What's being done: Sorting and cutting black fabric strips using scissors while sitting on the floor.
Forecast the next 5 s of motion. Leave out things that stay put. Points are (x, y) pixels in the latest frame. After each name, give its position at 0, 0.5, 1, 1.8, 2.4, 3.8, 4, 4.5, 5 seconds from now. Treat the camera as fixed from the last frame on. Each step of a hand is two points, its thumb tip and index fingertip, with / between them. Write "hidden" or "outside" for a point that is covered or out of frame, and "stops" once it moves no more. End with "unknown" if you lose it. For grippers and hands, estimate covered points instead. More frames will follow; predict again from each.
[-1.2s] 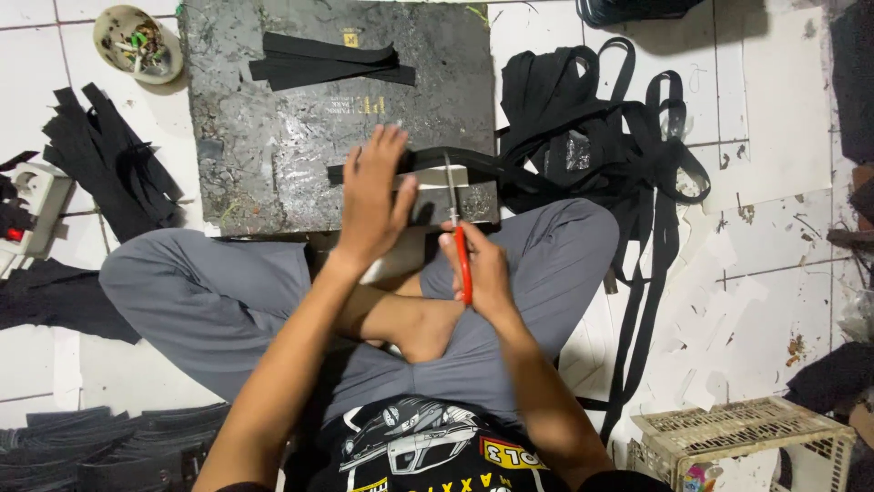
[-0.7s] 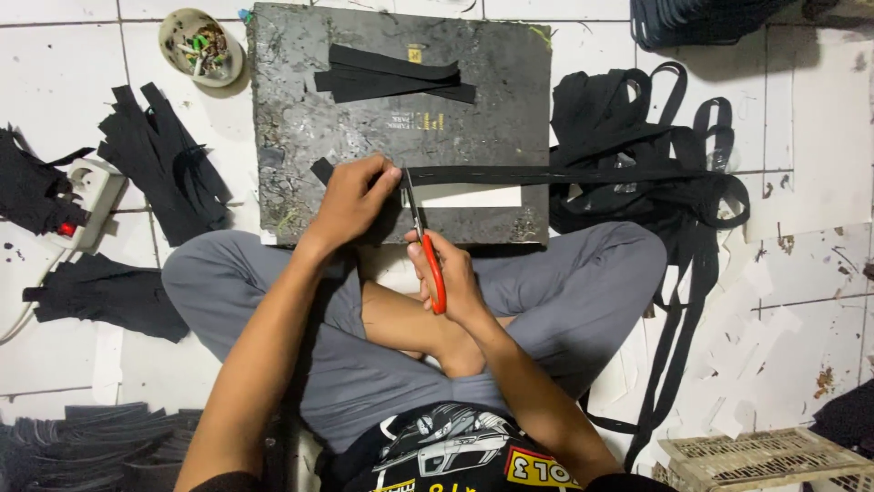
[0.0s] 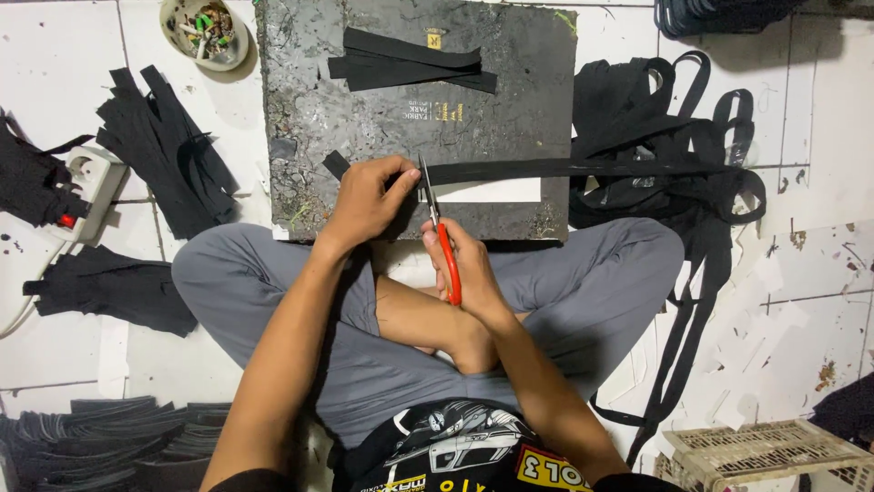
red and yellow handled scissors: (438, 227) (437, 229) (438, 225) (437, 222) (454, 238) (550, 123) stops
long black fabric strip: (526, 168) (527, 168) (526, 168) (528, 167) (530, 166) (505, 188) (500, 198) (513, 202) (520, 204)
short black fabric strip: hidden hidden (359, 172) (359, 172) (384, 127) (414, 128) stops
left hand: (415, 174)/(413, 180) (414, 171)/(413, 180) (413, 172)/(412, 179) (412, 170)/(412, 178) (412, 117)/(399, 121) (455, 187)/(454, 182) (425, 206)/(435, 190) (501, 245)/(498, 196) (501, 249)/(499, 197)
right hand: (431, 234)/(426, 230) (430, 235)/(422, 241) (433, 232)/(423, 238) (430, 227)/(421, 234) (444, 243)/(433, 244) (511, 185)/(515, 179) (522, 192)/(528, 184) (527, 200)/(533, 194) (540, 197)/(541, 191)

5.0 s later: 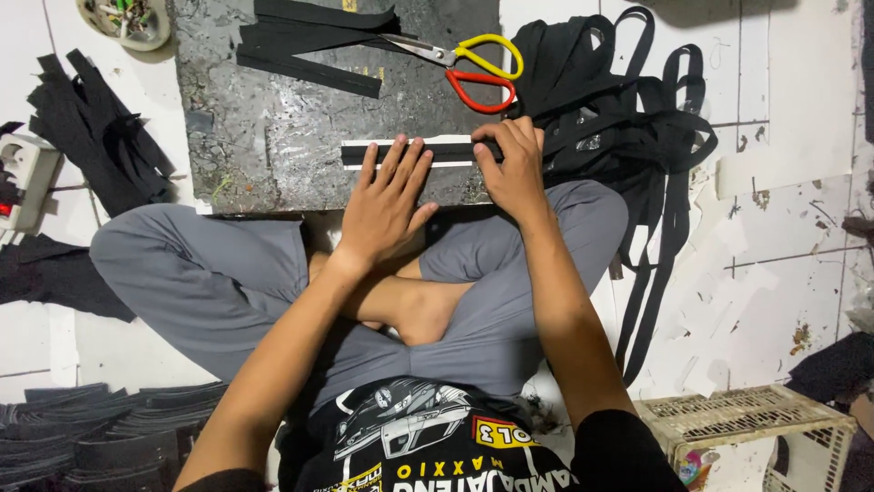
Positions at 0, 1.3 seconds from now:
left hand: (438, 205)/(431, 150) (473, 206)/(471, 148)

